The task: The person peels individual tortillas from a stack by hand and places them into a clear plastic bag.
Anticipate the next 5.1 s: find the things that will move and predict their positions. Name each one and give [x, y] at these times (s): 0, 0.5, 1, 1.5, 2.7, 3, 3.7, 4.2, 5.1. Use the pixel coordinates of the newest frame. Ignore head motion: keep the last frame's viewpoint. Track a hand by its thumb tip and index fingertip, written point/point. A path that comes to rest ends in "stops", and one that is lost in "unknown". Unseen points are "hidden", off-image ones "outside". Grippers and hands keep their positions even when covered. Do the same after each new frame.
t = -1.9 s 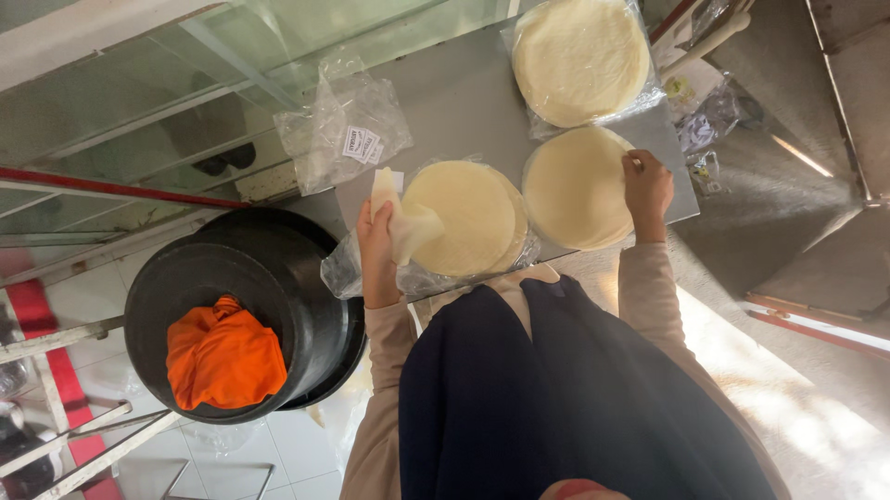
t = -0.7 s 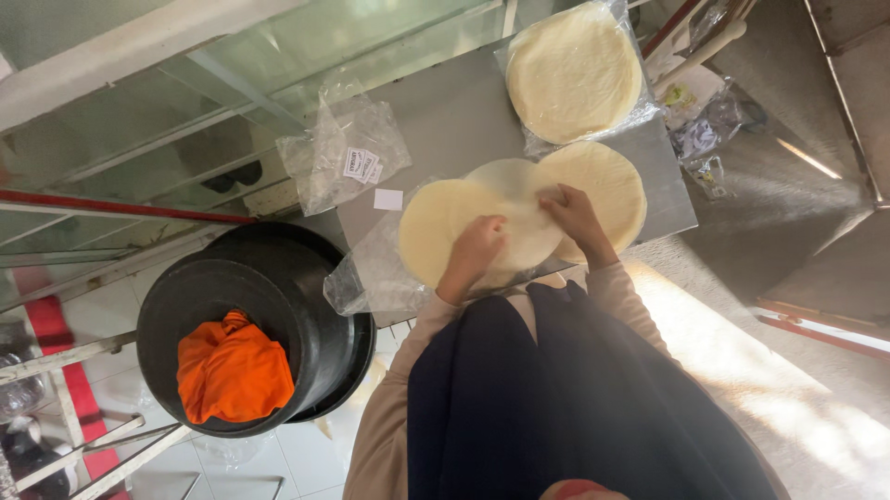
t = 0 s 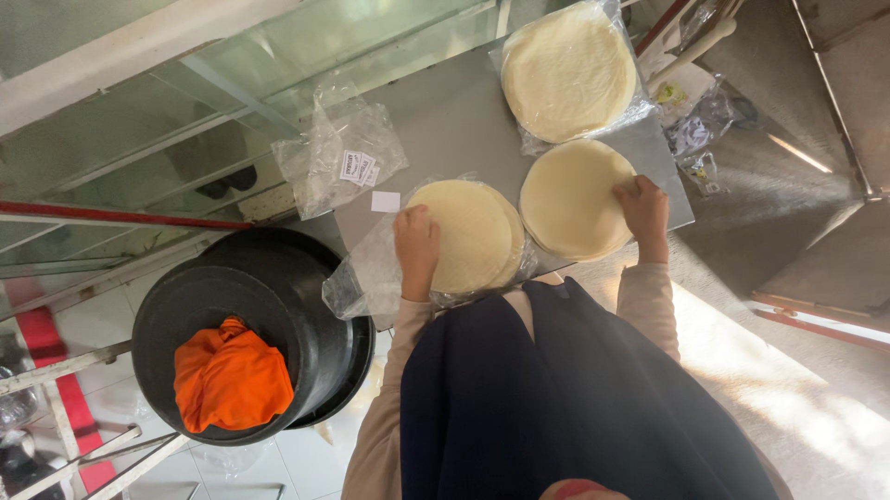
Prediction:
thin round tortilla: [462, 233] [467, 234] [480, 206] [481, 209] [465, 214] [470, 216] [468, 196] [461, 218] [566, 198]
left hand: [435, 222]/[427, 208] [423, 218]/[414, 212] [462, 223]/[464, 221] [467, 235]/[462, 224] [464, 233]/[460, 230] [462, 230]/[458, 230] [448, 219]/[444, 205] [428, 214]/[429, 215] [370, 224]/[379, 224]
right hand: [615, 188]/[630, 184] [554, 188]/[554, 179] [472, 219]/[475, 220] [477, 221]/[469, 227] [467, 227]/[474, 235] [474, 222]/[468, 233] [471, 198]/[462, 191] [459, 205]/[466, 203] [611, 174]/[619, 175]

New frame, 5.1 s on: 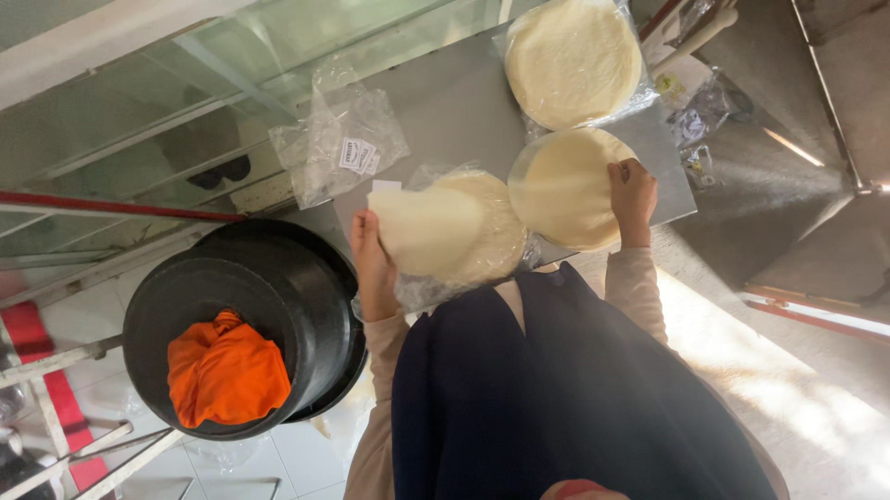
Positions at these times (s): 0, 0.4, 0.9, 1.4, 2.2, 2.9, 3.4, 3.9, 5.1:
thin round tortilla: [565, 190] [577, 191] [584, 189] stops
thin round tortilla: [424, 229] [417, 229] [468, 213] [475, 213] [465, 206] [474, 199] stops
left hand: [368, 216]/[377, 217] [375, 220]/[378, 214] [477, 220]/[472, 218] [472, 214]/[480, 209] [413, 215]/[403, 201] [472, 232]/[462, 229] [473, 234]/[471, 227] [478, 231]/[482, 229] [447, 220]/[448, 204]
right hand: [609, 165]/[617, 167] [624, 167]/[631, 170] [507, 208]/[500, 206] [483, 229]/[481, 230] [498, 203]/[492, 199] [472, 255]/[468, 227] [480, 232]/[479, 228] [489, 228]/[487, 229] [502, 201]/[495, 201]

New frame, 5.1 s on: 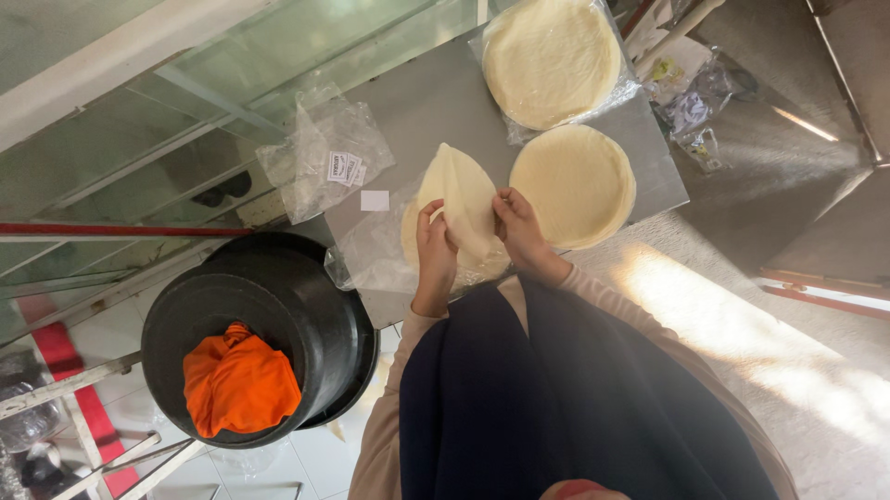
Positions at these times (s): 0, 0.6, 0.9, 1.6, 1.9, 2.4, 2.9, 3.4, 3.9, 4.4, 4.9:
thin round tortilla: [470, 201] [469, 220] [516, 207] [550, 199] [566, 188] [567, 190] hidden hidden hidden hidden hidden
thin round tortilla: [442, 201] [439, 223] [455, 231] [450, 216] [402, 208] [470, 166] [545, 188] [568, 189] hidden hidden hidden
left hand: [443, 220]/[443, 204] [440, 211]/[440, 203] [429, 210]/[435, 199] [399, 206]/[406, 203] [364, 210]/[367, 203] [495, 185]/[472, 159] [503, 186]/[489, 160] [517, 176]/[513, 172] [521, 183]/[509, 178] [521, 180]/[508, 168] [521, 189]/[509, 179]
right hand: [497, 199]/[490, 199] [484, 195]/[479, 202] [534, 174]/[539, 176] [589, 168]/[598, 167] [608, 166]/[619, 164] [605, 171]/[620, 154] [577, 204]/[579, 196] [616, 202]/[625, 199] [605, 212]/[614, 217] [583, 209]/[606, 198] [614, 195]/[621, 204]

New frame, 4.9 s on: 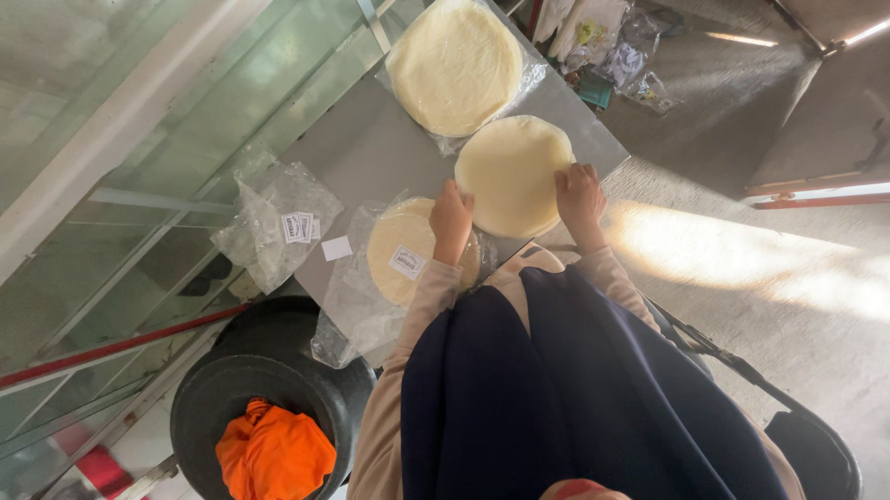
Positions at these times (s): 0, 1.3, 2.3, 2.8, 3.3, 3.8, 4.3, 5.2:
left hand: [471, 194]/[457, 188] [472, 193]/[458, 191] [477, 184]/[465, 174] [470, 184]/[462, 182] [477, 182]/[470, 169] [494, 199]/[477, 189] [510, 184]/[495, 179] [516, 182]/[509, 178]
right hand: [559, 174]/[569, 179] [559, 165]/[572, 157] [552, 160]/[568, 137] [560, 145]/[570, 136] [551, 159]/[569, 148] [542, 160]/[561, 150] [520, 174]/[526, 160] [508, 197]/[512, 173]

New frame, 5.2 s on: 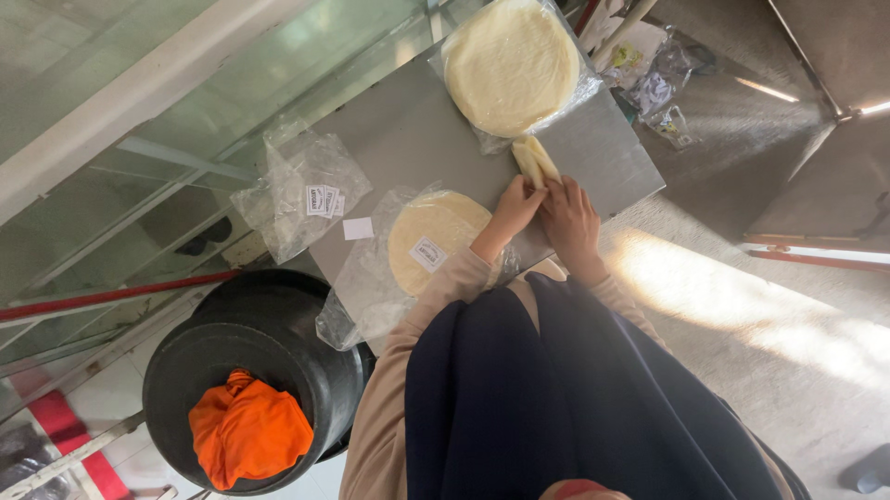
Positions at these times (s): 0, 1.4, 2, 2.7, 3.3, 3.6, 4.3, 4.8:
stack of tortillas: [542, 181] [541, 186] [540, 192] [531, 197] [508, 226] [492, 221] [483, 212] [483, 213]
clear plastic bag: [302, 190] [293, 190] [331, 177] [386, 184] [392, 194] [399, 185] [434, 188] [453, 198]
small white paper label: hidden hidden [358, 180] [358, 161] [369, 159] [353, 121] [420, 111] [420, 111]
left hand: [543, 190]/[535, 185] [275, 182]/[240, 149] [340, 177]/[328, 169] [447, 189]/[451, 172] [475, 203]/[476, 179] [490, 217]/[494, 189] [520, 231]/[520, 210] [518, 248]/[522, 226]
right hand: [539, 202]/[549, 179] [551, 189]/[550, 174] [554, 197]/[553, 183] [559, 207]/[555, 193] [518, 228]/[512, 209] [504, 219]/[502, 205] [508, 213]/[496, 205] [501, 201]/[487, 194]

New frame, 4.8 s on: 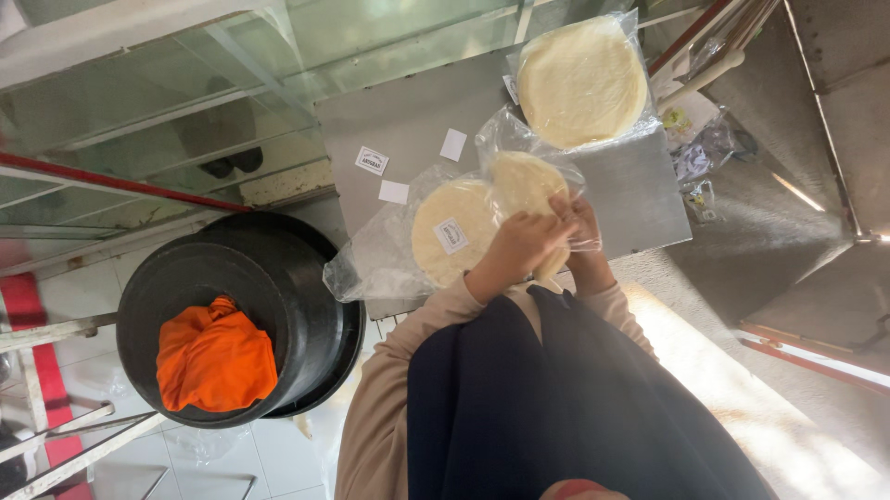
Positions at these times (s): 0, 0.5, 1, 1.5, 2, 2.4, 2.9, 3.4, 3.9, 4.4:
stack of tortillas: [534, 206] [545, 194] [532, 203] [508, 219] [509, 211] [499, 212] [487, 213] [502, 187] [501, 184] [508, 171]
clear plastic bag: [526, 174] [540, 176] [540, 192] [500, 192] [501, 202] [489, 200] [461, 205] [465, 159] [497, 161] [499, 158]
left hand: [563, 244]/[574, 224] [542, 236]/[549, 227] [520, 227]/[524, 217] [441, 184]/[449, 187] [462, 202]/[455, 175] [414, 176]/[423, 183] [435, 211]/[421, 194] [556, 248]/[552, 224] [572, 276]/[576, 269] [503, 244]/[489, 206]
right hand: [555, 199]/[542, 189] [567, 190]/[553, 178] [546, 208]/[550, 191] [548, 222]/[541, 212] [529, 218]/[523, 201] [522, 222]/[515, 207] [509, 221]/[508, 204] [518, 208]/[522, 187] [508, 183]/[513, 166] [517, 168]/[520, 152]

